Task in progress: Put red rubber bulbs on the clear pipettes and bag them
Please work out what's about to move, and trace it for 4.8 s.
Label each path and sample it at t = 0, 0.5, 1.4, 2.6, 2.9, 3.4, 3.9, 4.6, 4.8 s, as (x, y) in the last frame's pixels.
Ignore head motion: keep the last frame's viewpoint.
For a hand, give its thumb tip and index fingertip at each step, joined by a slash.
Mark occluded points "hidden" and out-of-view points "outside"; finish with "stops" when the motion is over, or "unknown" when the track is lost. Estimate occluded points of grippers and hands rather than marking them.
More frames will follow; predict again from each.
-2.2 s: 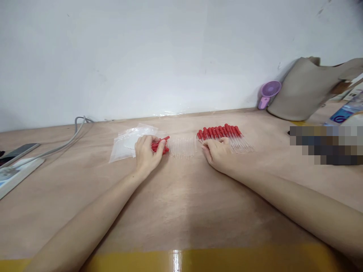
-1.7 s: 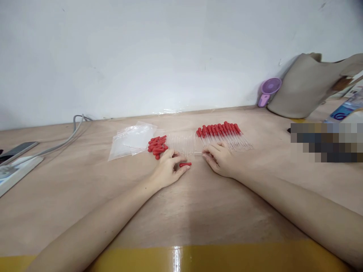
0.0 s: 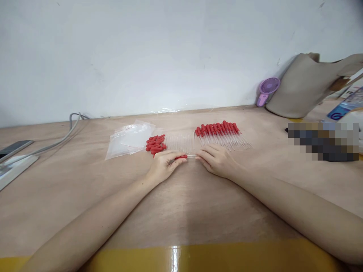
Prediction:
red rubber bulb: (181, 156) (183, 159) (181, 159) (198, 132) (194, 134) stops
clear pipette: (196, 156) (196, 159) (195, 158) (201, 144) hidden hidden hidden hidden hidden
red rubber bulb: hidden hidden hidden hidden hidden hidden (161, 148) (180, 153) (183, 165)
clear pipette: hidden hidden hidden hidden hidden (191, 141) (193, 147) (198, 149) (199, 152)
left hand: (185, 160)/(187, 156) (188, 163)/(189, 160) (186, 162)/(187, 156) (183, 161)/(187, 159) (184, 161)/(187, 160) (181, 158)/(182, 157) (169, 149)/(165, 147) (176, 156)/(180, 152) (182, 169)/(187, 162)
right hand: (199, 158)/(197, 157) (198, 159)/(195, 160) (195, 159)/(196, 160) (199, 134)/(204, 136) (196, 137)/(199, 139) (194, 139)/(196, 139) (200, 153)/(197, 152) (205, 151)/(201, 151) (206, 154)/(202, 154)

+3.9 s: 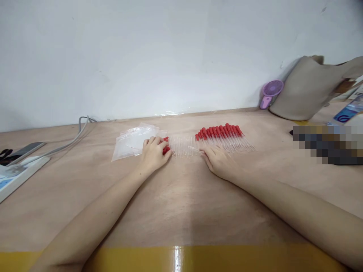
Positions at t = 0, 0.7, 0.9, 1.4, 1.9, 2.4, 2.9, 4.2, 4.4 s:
red rubber bulb: (165, 150) (184, 155) (187, 167) (184, 157) (186, 159) (186, 162) (185, 157) (186, 161) (186, 161)
clear pipette: (197, 150) (201, 151) (202, 154) (199, 157) (199, 159) (200, 161) (199, 157) (199, 160) (199, 160)
left hand: (173, 150)/(169, 149) (180, 158)/(184, 154) (185, 171)/(191, 164) (187, 159)/(189, 157) (189, 162)/(191, 159) (191, 165)/(193, 162) (189, 161)/(190, 156) (189, 164)/(191, 160) (189, 164)/(191, 161)
right hand: (203, 155)/(200, 154) (209, 153)/(204, 154) (209, 156)/(205, 156) (205, 160)/(200, 157) (204, 161)/(198, 160) (206, 162)/(198, 162) (205, 158)/(201, 157) (204, 160)/(200, 162) (204, 161)/(200, 162)

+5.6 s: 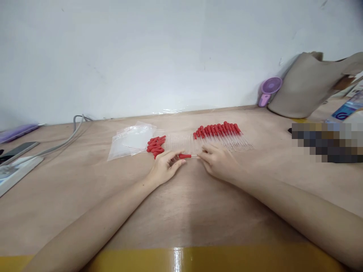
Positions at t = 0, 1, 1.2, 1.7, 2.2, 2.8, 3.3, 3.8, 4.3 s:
red rubber bulb: (185, 156) (195, 135) stops
clear pipette: (199, 156) (203, 144) (203, 145) hidden hidden hidden hidden hidden hidden
red rubber bulb: hidden hidden hidden hidden hidden (155, 147) (155, 148) (184, 157) (183, 156)
clear pipette: hidden hidden hidden (194, 140) (194, 135) (197, 156) stops
left hand: (185, 162)/(185, 152) (187, 164)/(189, 161) (187, 164)/(189, 162) (187, 164)/(189, 162) (172, 154)/(176, 151) (161, 149)/(156, 151) (159, 148)/(155, 151) (184, 157)/(187, 155) (186, 158)/(187, 156)
right hand: (201, 156)/(203, 160) (205, 136)/(215, 143) (204, 134)/(213, 141) (195, 141)/(196, 140) (195, 137)/(198, 138) (204, 158)/(197, 154) (206, 157)/(199, 155) (206, 158)/(202, 155) (202, 160)/(199, 158)

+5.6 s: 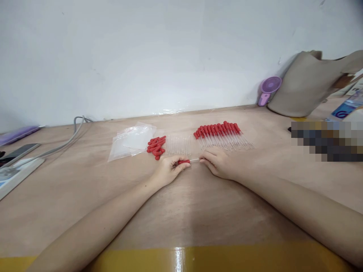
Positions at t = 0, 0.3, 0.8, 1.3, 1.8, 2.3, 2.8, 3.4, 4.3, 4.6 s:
red rubber bulb: (184, 162) (185, 164) (184, 164) (198, 136) (196, 135) hidden hidden hidden hidden hidden
clear pipette: (197, 160) (198, 162) (197, 162) (209, 144) (201, 146) hidden hidden hidden hidden hidden
red rubber bulb: hidden hidden hidden hidden hidden hidden (151, 145) (156, 152) (183, 156) (184, 158)
clear pipette: hidden hidden hidden hidden hidden hidden (190, 146) (199, 146) (198, 158) (198, 158)
left hand: (189, 165)/(189, 162) (191, 167)/(190, 163) (191, 166)/(191, 163) (187, 162)/(188, 154) (186, 163)/(189, 164) (185, 164)/(185, 164) (159, 145)/(154, 147) (163, 158)/(156, 154) (187, 159)/(188, 157) (187, 161)/(188, 160)
right hand: (202, 160)/(201, 162) (201, 163)/(200, 166) (199, 163)/(198, 166) (209, 145)/(209, 150) (198, 136)/(202, 139) (191, 140)/(196, 141) (192, 144)/(193, 145) (200, 148)/(204, 150) (205, 162)/(199, 159) (204, 162)/(199, 160)

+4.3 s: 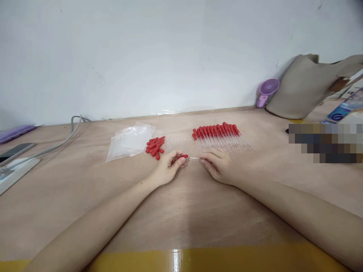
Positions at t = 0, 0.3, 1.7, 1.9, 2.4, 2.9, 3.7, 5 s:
red rubber bulb: (182, 156) (183, 159) (184, 162) (184, 164) (185, 165) (184, 165) (195, 136) (191, 137)
clear pipette: (197, 159) (197, 159) (198, 161) (198, 162) (197, 164) (197, 164) (200, 146) hidden
left hand: (186, 160)/(187, 158) (186, 162)/(187, 161) (188, 165)/(190, 162) (189, 167)/(190, 165) (190, 168)/(191, 167) (189, 169)/(190, 166) (186, 169)/(187, 167) (165, 155)/(159, 154)
right hand: (204, 163)/(199, 159) (203, 163)/(198, 160) (204, 162)/(201, 162) (204, 164)/(201, 165) (201, 165)/(200, 167) (198, 164)/(200, 168) (199, 135)/(203, 139) (201, 141)/(202, 141)

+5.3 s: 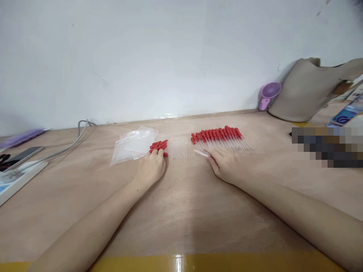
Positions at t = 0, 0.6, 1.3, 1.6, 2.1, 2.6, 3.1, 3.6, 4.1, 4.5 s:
red rubber bulb: (159, 154) (187, 162) (186, 166) (188, 169) (187, 167) (186, 168) (186, 167) (186, 168) (199, 138) (197, 138)
clear pipette: (202, 154) (202, 160) (200, 166) (201, 167) (200, 165) (199, 166) (199, 165) (199, 167) (209, 147) (203, 149)
left hand: (161, 158)/(161, 157) (190, 165)/(191, 163) (192, 168)/(192, 167) (192, 170)/(193, 172) (193, 170)/(192, 166) (194, 171)/(192, 167) (193, 170)/(193, 167) (193, 170)/(193, 167) (191, 167)/(187, 157) (190, 169)/(190, 163)
right hand: (210, 158)/(205, 152) (207, 163)/(204, 163) (205, 168)/(202, 170) (207, 166)/(204, 169) (206, 165)/(203, 166) (201, 165)/(200, 169) (199, 165)/(203, 172) (199, 166)/(200, 174) (208, 146)/(212, 154) (203, 139)/(205, 141)

